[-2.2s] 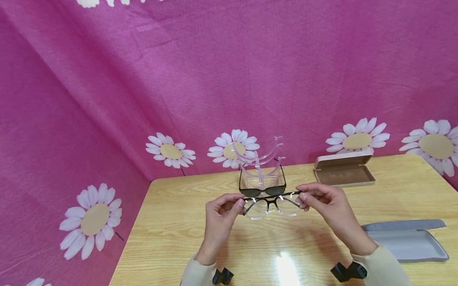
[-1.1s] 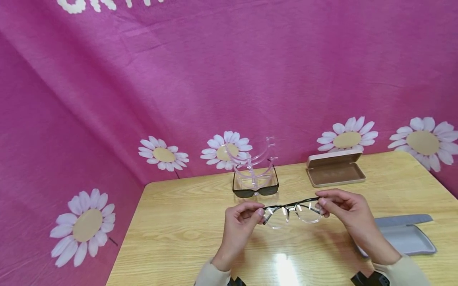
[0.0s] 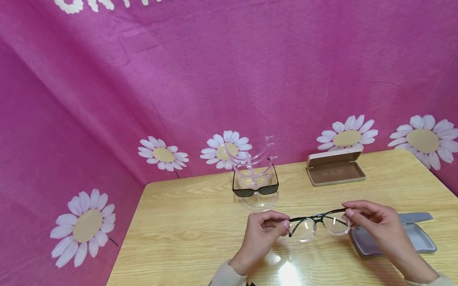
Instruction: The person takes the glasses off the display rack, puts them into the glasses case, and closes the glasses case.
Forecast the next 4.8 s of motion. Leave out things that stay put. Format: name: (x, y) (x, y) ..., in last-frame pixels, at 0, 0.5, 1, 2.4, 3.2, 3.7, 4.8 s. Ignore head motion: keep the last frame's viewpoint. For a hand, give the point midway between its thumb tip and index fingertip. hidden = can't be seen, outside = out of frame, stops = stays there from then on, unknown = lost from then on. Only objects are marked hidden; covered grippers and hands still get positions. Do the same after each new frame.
black-framed clear eyeglasses: (318, 223) (322, 232) (335, 233) (376, 241) (392, 239) stops
left hand: (290, 218) (298, 222) (310, 225) (340, 230) (352, 229) (354, 230) (352, 226)
right hand: (342, 206) (351, 210) (363, 214) (400, 218) (414, 218) (415, 219) (411, 220)

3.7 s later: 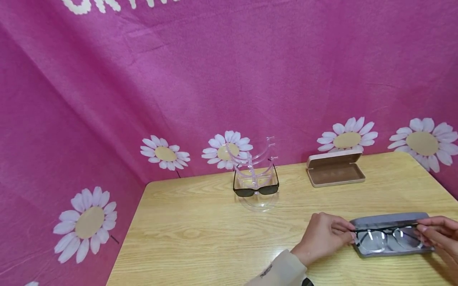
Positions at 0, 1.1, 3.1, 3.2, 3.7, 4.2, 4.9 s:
left hand: (353, 230) (351, 226) (350, 225) (349, 224) (337, 215) (314, 212) (279, 201)
right hand: (414, 220) (410, 221) (417, 225) (417, 227) (413, 226) (386, 225) (347, 217)

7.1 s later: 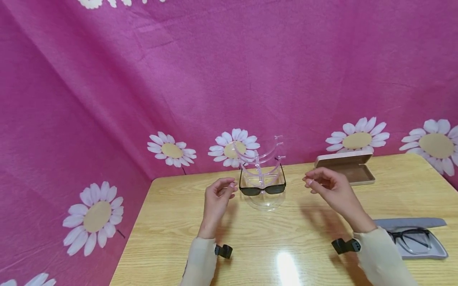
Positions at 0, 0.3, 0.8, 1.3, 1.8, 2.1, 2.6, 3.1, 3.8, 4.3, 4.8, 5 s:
black sunglasses: (263, 189) (263, 189) (263, 189) (263, 189) (262, 189) (262, 189) (264, 190) (264, 190) (265, 192) (267, 198) (269, 202) (270, 205)
left hand: (237, 180) (238, 179) (239, 179) (241, 179) (243, 181) (242, 182) (243, 183) (243, 182) (243, 184) (246, 188) (247, 192) (248, 195)
right hand: (305, 178) (300, 173) (295, 170) (290, 174) (285, 178) (284, 178) (285, 178) (286, 177) (288, 180) (291, 186) (292, 188) (294, 190)

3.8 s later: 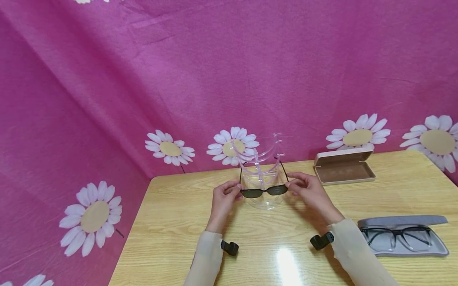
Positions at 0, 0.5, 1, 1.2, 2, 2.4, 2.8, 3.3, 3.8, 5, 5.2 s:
black sunglasses: (264, 191) (267, 196) (269, 201) (270, 203) (270, 216) (271, 219) (271, 218) (269, 207) (269, 194) (272, 181) (272, 181)
left hand: (243, 183) (245, 187) (246, 191) (247, 193) (245, 205) (246, 207) (244, 206) (240, 196) (239, 183) (242, 170) (242, 170)
right hand: (287, 178) (290, 184) (292, 186) (294, 188) (295, 199) (297, 201) (298, 199) (299, 191) (300, 176) (305, 165) (305, 166)

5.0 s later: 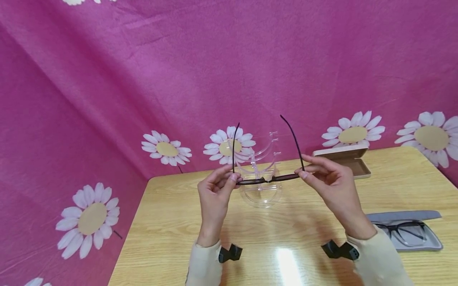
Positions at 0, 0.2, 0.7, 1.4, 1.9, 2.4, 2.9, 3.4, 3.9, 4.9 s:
right hand: (300, 164) (300, 164) (298, 167) (295, 171) (296, 171) (297, 172) (294, 176) stops

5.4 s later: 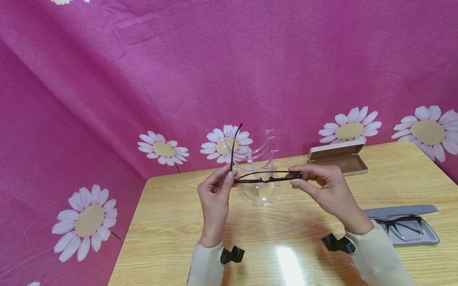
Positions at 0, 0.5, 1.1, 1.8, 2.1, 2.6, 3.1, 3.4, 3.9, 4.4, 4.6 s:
left hand: (235, 167) (239, 170) (241, 171) (240, 172) (241, 173) (244, 176) (246, 177) (247, 179) (248, 180) stops

